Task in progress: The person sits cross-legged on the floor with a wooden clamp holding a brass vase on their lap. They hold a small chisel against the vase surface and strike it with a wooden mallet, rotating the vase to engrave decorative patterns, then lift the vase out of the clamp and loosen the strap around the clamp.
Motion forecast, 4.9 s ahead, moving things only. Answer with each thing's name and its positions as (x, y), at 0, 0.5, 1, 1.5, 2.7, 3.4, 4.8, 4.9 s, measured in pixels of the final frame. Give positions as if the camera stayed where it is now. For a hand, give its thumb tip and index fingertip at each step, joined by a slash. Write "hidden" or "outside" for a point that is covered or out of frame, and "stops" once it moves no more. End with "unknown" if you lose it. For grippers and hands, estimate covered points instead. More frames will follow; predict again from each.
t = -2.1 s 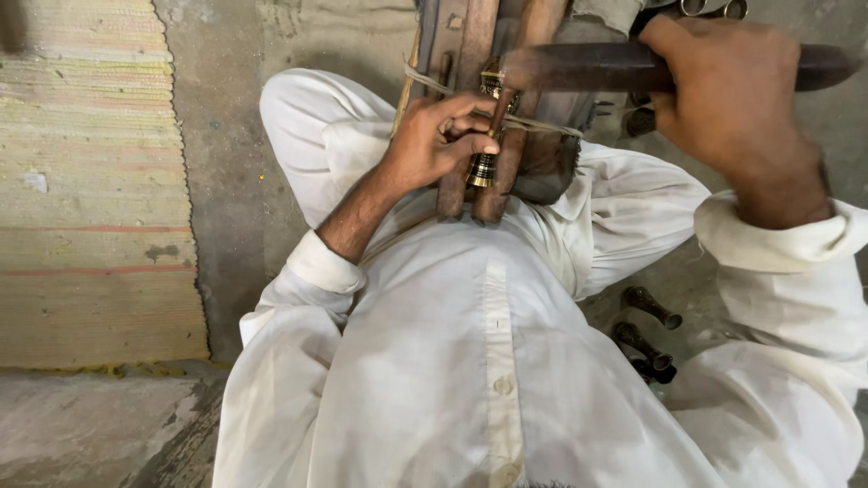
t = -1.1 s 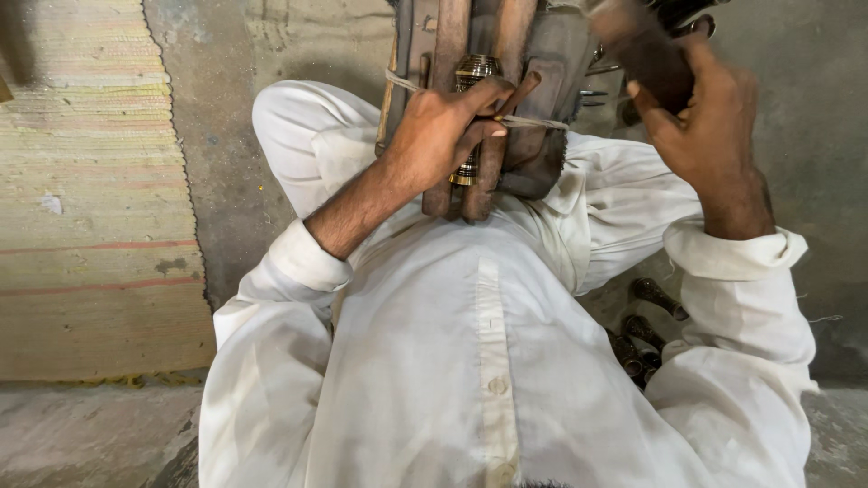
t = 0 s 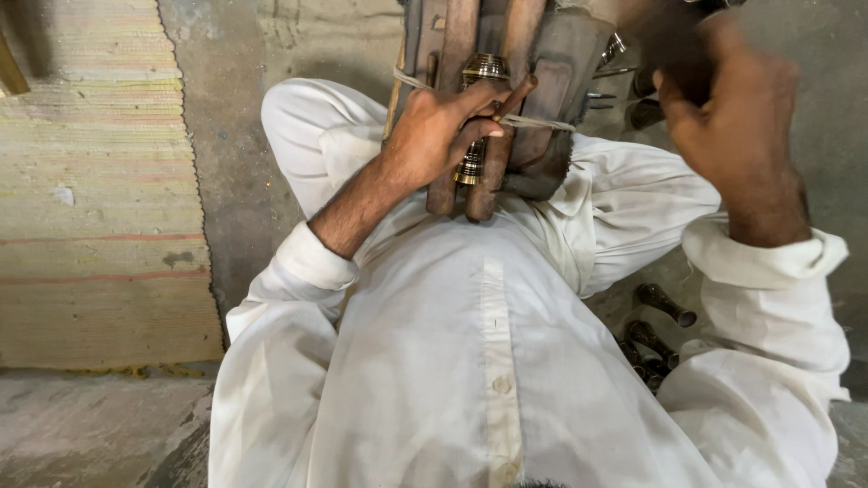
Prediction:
dark wooden mallet stick: (674, 47) (686, 28) (672, 6) (672, 25) (670, 33) (679, 29) (643, 63) (644, 55)
small engraving chisel: (509, 106) (497, 108) (490, 108) (454, 101) (488, 104) (486, 107) (489, 102) (490, 98)
left hand: (501, 129)/(505, 89) (492, 131)/(493, 91) (485, 122)/(488, 88) (471, 115)/(461, 90) (486, 127)/(484, 92) stops
right hand: (666, 86)/(681, 60) (680, 76)/(676, 53) (686, 54)/(682, 23) (679, 44)/(663, 12) (656, 52)/(655, 10) (667, 51)/(666, 15) (639, 87)/(638, 51) (632, 79)/(639, 55)

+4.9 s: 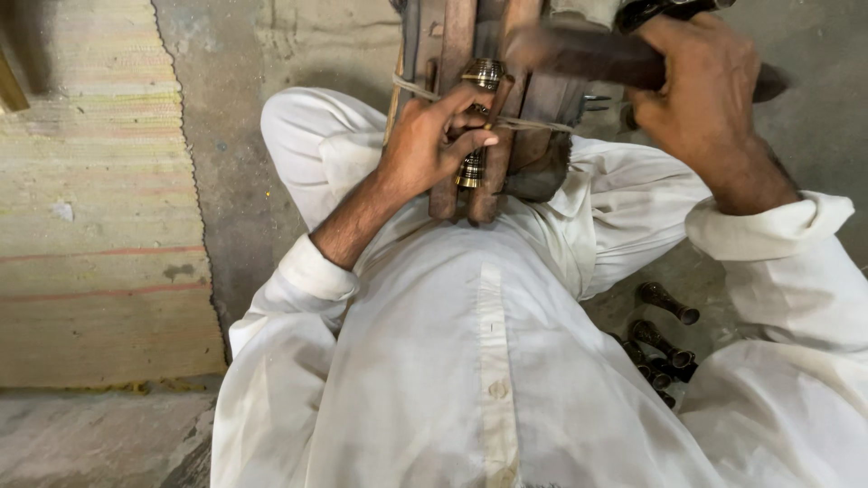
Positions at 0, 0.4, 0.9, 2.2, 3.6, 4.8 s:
dark wooden mallet stick: (647, 65) (645, 64) (666, 28) (629, 83) (642, 102) (561, 64)
small engraving chisel: (495, 110) (496, 112) (499, 114) (503, 116) (505, 119) (390, 107)
left hand: (492, 138)/(489, 99) (494, 140)/(490, 98) (492, 139)/(493, 102) (499, 145)/(498, 110) (495, 144)/(500, 107) (406, 125)/(395, 92)
right hand: (636, 89)/(642, 65) (634, 81)/(636, 58) (634, 57)/(655, 14) (632, 104)/(638, 90) (630, 112)/(644, 96) (524, 95)/(544, 77)

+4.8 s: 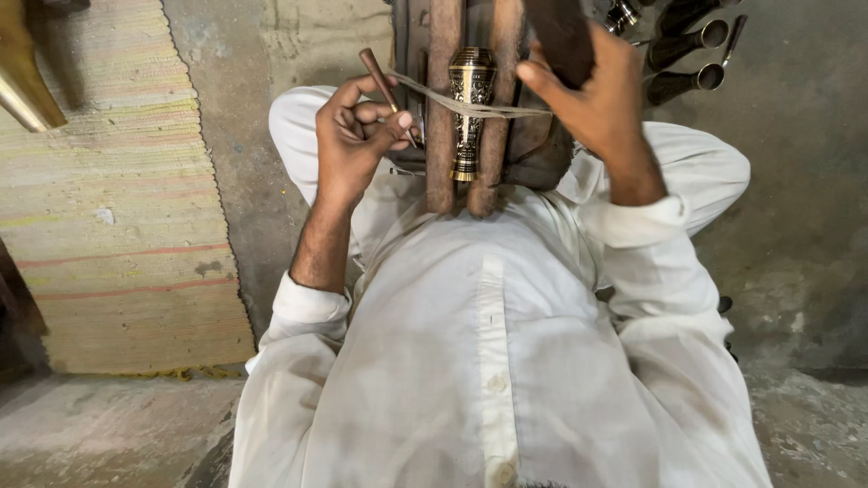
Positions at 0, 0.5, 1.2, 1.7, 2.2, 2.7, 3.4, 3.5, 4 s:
dark wooden mallet stick: (563, 41) (517, 30) (596, 74) (594, 78) (628, 58) (651, 64) (667, 48) (663, 12) (653, 3)
small engraving chisel: (389, 98) (398, 109) (443, 54) (491, 103) (496, 101) (500, 102) (497, 105) stops
left hand: (406, 115)/(394, 82) (414, 125)/(402, 95) (451, 87)/(442, 43) (488, 135)/(489, 85) stops
right hand: (525, 76)/(546, 55) (483, 82)/(478, 47) (564, 88)/(563, 72) (572, 125)/(567, 96) (619, 82)/(638, 45) (638, 81)/(653, 46) (650, 63)/(651, 5) (631, 46)/outside (631, 33)/(651, 1)

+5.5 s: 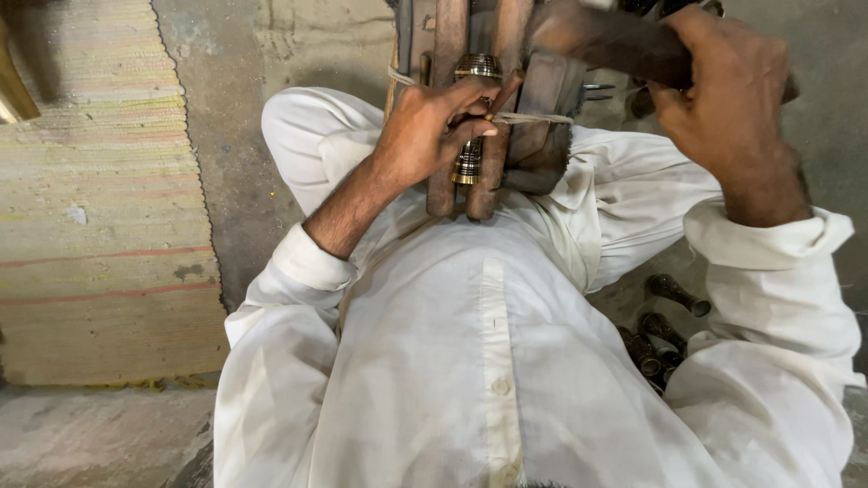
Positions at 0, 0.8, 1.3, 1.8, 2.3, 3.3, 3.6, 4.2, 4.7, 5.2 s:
dark wooden mallet stick: (662, 54) (673, 37) (660, 19) (639, 78) (649, 79) (643, 59) (665, 66) (650, 73) (659, 34) (666, 20)
small engraving chisel: (499, 103) (487, 108) (479, 111) (499, 115) (495, 112) (497, 117) (497, 112) (479, 112) stops
left hand: (495, 128)/(498, 89) (484, 126)/(482, 89) (475, 130)/(477, 94) (494, 140)/(494, 102) (490, 136)/(491, 101) (491, 139)/(496, 99) (492, 137)/(498, 97) (476, 137)/(473, 99) stops
right hand: (652, 74)/(662, 52) (666, 59)/(657, 32) (672, 63)/(654, 31) (621, 97)/(629, 68) (641, 91)/(641, 60) (651, 91)/(662, 65) (665, 77)/(669, 57) (639, 99)/(644, 50) (657, 54)/(634, 16) (652, 51)/(640, 20)

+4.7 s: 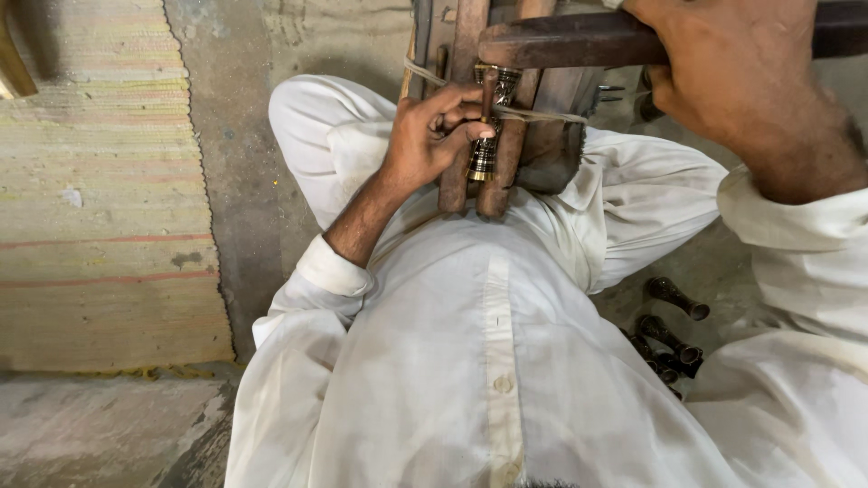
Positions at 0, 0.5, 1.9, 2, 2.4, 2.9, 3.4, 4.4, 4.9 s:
dark wooden mallet stick: (671, 37) (679, 22) (643, 57) (649, 52) (702, 30) outside outside outside outside
small engraving chisel: (488, 104) (488, 106) (506, 41) (520, 41) (528, 40) (526, 35) (516, 37) (490, 39) (459, 40)
left hand: (486, 129)/(484, 92) (486, 129)/(485, 92) (506, 66)/(505, 21) (521, 63)/(521, 21) (523, 66)/(528, 18) (520, 61)/(521, 19) (508, 61)/(518, 12) (491, 50)/(495, 3) (475, 31)/outside
right hand: (668, 57)/(648, 18) (663, 53)/(654, 22) (621, 88)/(646, 54) (630, 87)/(655, 56) (694, 47)/(711, 11) (707, 35)/(719, 5) (710, 27)/outside outside outside

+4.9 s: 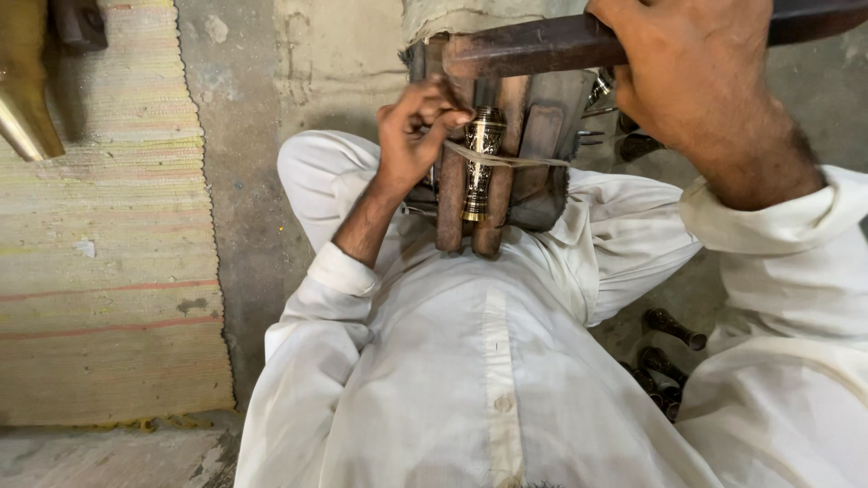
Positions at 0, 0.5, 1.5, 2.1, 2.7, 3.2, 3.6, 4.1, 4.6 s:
dark wooden mallet stick: (651, 34) (495, 95) (608, 124) (635, 111) (578, 192) (573, 189) (602, 166) (608, 140) (637, 114)
small engraving chisel: (448, 103) (424, 137) (509, 97) (482, 88) (398, 131) (402, 126) (484, 162) stops
left hand: (461, 95)/(456, 70) (432, 149)/(427, 120) (505, 121)/(510, 79) (485, 113)/(480, 76) (406, 151)/(401, 128) (414, 147)/(406, 116) (477, 184)/(479, 146) (483, 186)/(486, 149) (486, 186)/(489, 149)
right hand: (620, 63)/(616, 33) (463, 131)/(486, 113) (585, 158)/(596, 121) (610, 137)/(634, 106) (544, 178)/(548, 173) (541, 175)/(545, 170) (576, 175)/(571, 154) (602, 144)/(596, 123) (626, 134)/(624, 92)

